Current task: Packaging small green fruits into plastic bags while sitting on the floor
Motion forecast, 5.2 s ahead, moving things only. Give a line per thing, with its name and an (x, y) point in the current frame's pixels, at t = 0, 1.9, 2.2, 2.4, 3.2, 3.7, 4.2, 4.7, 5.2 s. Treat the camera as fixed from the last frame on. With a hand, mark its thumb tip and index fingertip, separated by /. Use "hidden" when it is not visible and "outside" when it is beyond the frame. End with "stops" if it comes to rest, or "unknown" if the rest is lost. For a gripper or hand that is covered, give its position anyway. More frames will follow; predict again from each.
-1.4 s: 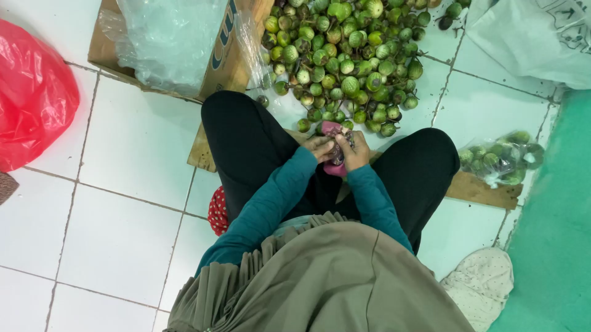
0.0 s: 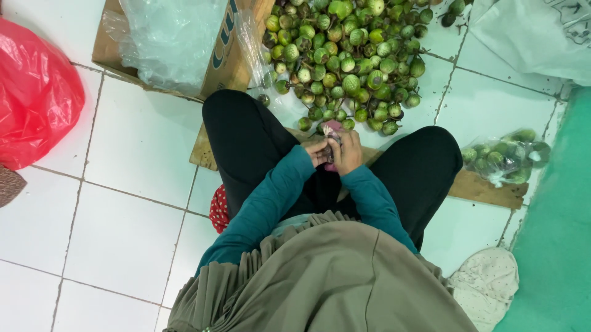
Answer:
pink patterned cloth: (332, 146) (344, 146) (343, 151) (345, 153) (317, 87) (289, 81) (334, 104) (371, 140) (374, 132)
small clear plastic bag: (253, 52) (263, 55) (298, 75) (305, 74) (306, 91) (296, 103) (296, 94) (308, 50) (297, 66)
left hand: (330, 140)/(331, 139) outside (296, 78)/(292, 74) (306, 85)/(301, 81) (288, 69)/(291, 74) (281, 86)/(279, 67) (283, 93)/(283, 72) (296, 78)/(299, 62) (314, 126)/(318, 137)
right hand: (329, 140)/(334, 134) (341, 124)/(346, 124) (338, 127)/(343, 127) (340, 131)/(346, 129) (309, 92)/(316, 85) (282, 97)/(287, 83) (326, 99)/(335, 84) (386, 125)/(385, 115) (393, 119)/(393, 112)

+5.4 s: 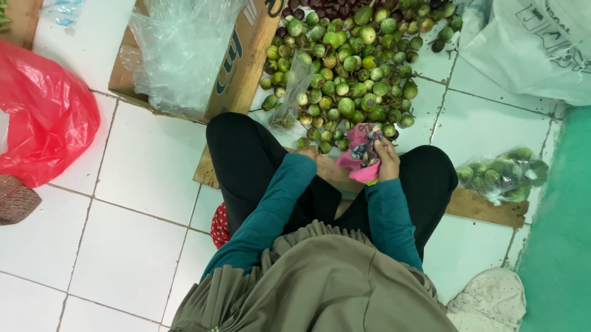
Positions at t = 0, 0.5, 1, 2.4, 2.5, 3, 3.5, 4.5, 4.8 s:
pink patterned cloth: (363, 152) (334, 171) (325, 164) (338, 157) (325, 140) (342, 154) (335, 161) (337, 157) (350, 150)
left hand: (316, 144)/(313, 156) (329, 166)/(329, 167) (326, 156)/(326, 155) (324, 156)/(327, 150) (324, 157)/(326, 154) (325, 159)/(322, 148) (333, 166)/(321, 149) (329, 169)/(322, 140) (327, 161)/(320, 140)
right hand: (377, 141)/(378, 136) (333, 153)/(333, 153) (324, 161)/(326, 154) (337, 153)/(341, 146) (319, 161)/(324, 148) (347, 149)/(353, 143) (346, 146)/(348, 141) (330, 153)/(342, 140) (347, 145)/(359, 136)

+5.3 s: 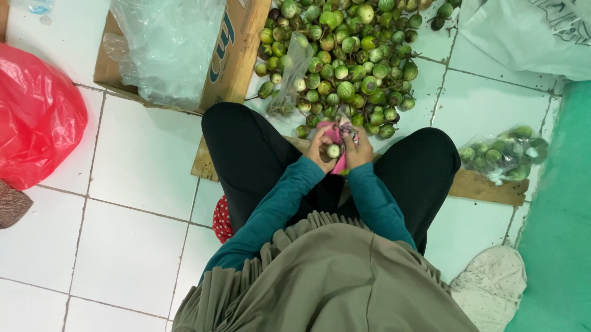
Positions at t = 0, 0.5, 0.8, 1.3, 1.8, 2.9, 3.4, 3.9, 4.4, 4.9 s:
pink patterned cloth: (341, 140) (334, 141) (338, 140) (341, 139) (350, 135) (340, 142) (337, 139) (335, 142) (339, 151) (356, 108)
small clear plastic bag: (291, 76) (291, 76) (291, 76) (291, 76) (291, 76) (291, 76) (291, 76) (291, 76) (291, 76) (297, 65)
left hand: (337, 151)/(325, 127) (339, 159)/(332, 122) (337, 150)/(330, 123) (339, 145)/(335, 135) (337, 146)/(334, 141) (333, 144)/(334, 141) (330, 143)/(330, 138) (325, 141)/(326, 138) (328, 145)/(324, 141) (322, 80)/(318, 81)
right hand: (345, 132)/(349, 125) (334, 136)/(339, 129) (338, 136)/(343, 127) (344, 130)/(349, 126) (351, 129)/(357, 124) (347, 127)/(348, 126) (339, 131)/(343, 127) (334, 137)/(340, 131) (330, 144)/(331, 129) (350, 98)/(349, 96)

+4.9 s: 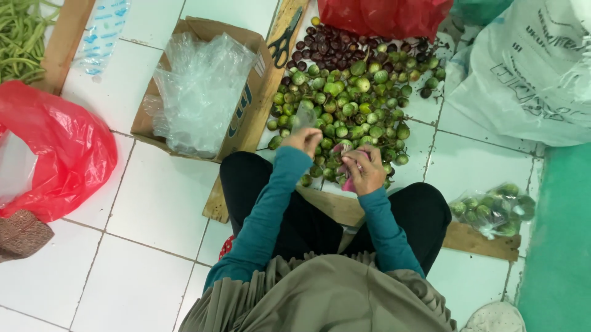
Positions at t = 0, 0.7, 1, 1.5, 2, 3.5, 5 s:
pink patterned cloth: (349, 166) (309, 108) (295, 121) (341, 188) (346, 211) stops
small clear plastic bag: (302, 124) (295, 139) (292, 147) (288, 142) (307, 151) (328, 141) (353, 199)
left hand: (323, 137)/(320, 137) (298, 130)/(295, 125) (288, 122)/(287, 122) (284, 137)/(282, 138) (302, 143)/(297, 142) (325, 112)/(330, 100) (350, 205)/(350, 195)
right hand: (346, 156)/(345, 154) (299, 113)/(301, 112) (285, 124)/(286, 121) (333, 172)/(336, 164) (309, 159)/(310, 143) (311, 147)/(340, 105) (351, 191)/(356, 190)

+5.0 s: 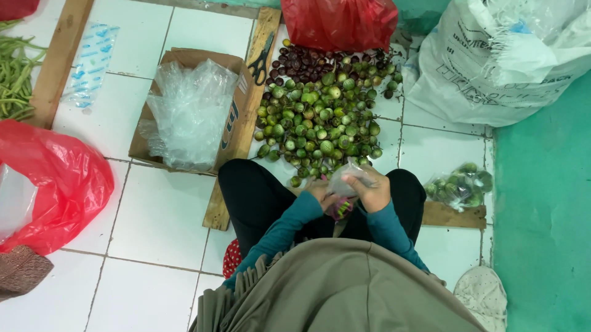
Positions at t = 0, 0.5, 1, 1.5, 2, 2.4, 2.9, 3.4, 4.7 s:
small clear plastic bag: (345, 184) (338, 183) (331, 190) (333, 192) (329, 196) (327, 194) (318, 193) (325, 193) (324, 194)
left hand: (343, 192)/(341, 185) (328, 194)/(324, 187) (326, 197)/(322, 187) (337, 205)/(340, 199) (335, 202)/(330, 211) (335, 205)/(324, 212) (330, 204)/(320, 215) (322, 196)/(328, 200) (324, 188)/(327, 200)
right hand: (343, 176)/(347, 175) (376, 165)/(375, 158) (341, 179)/(339, 161) (346, 170)/(345, 156) (333, 165)/(334, 159) (339, 187)/(342, 183) (337, 190)/(343, 154) (342, 160)/(342, 158) (335, 177)/(337, 173)

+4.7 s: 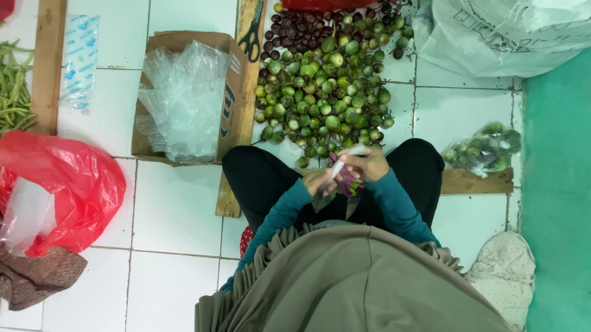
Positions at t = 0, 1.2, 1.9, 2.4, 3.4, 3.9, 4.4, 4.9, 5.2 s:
small clear plastic bag: (332, 177) (328, 185) (322, 171) (332, 171) (316, 169) (314, 170) (315, 170) (313, 171) (321, 167)
left hand: (332, 171)/(336, 183) (336, 177)/(339, 169) (319, 161)/(323, 148) (331, 160)/(326, 154) (313, 158)/(311, 158) (310, 162)/(314, 159) (314, 163)/(313, 156) (312, 161)/(310, 156) (315, 162)/(317, 158)
right hand: (342, 159)/(343, 154) (333, 168)/(334, 177) (319, 164)/(321, 163) (332, 158)/(331, 157) (321, 164)/(326, 142) (313, 168)/(315, 157) (318, 158)/(317, 152) (313, 157)/(312, 154) (320, 155)/(321, 150)

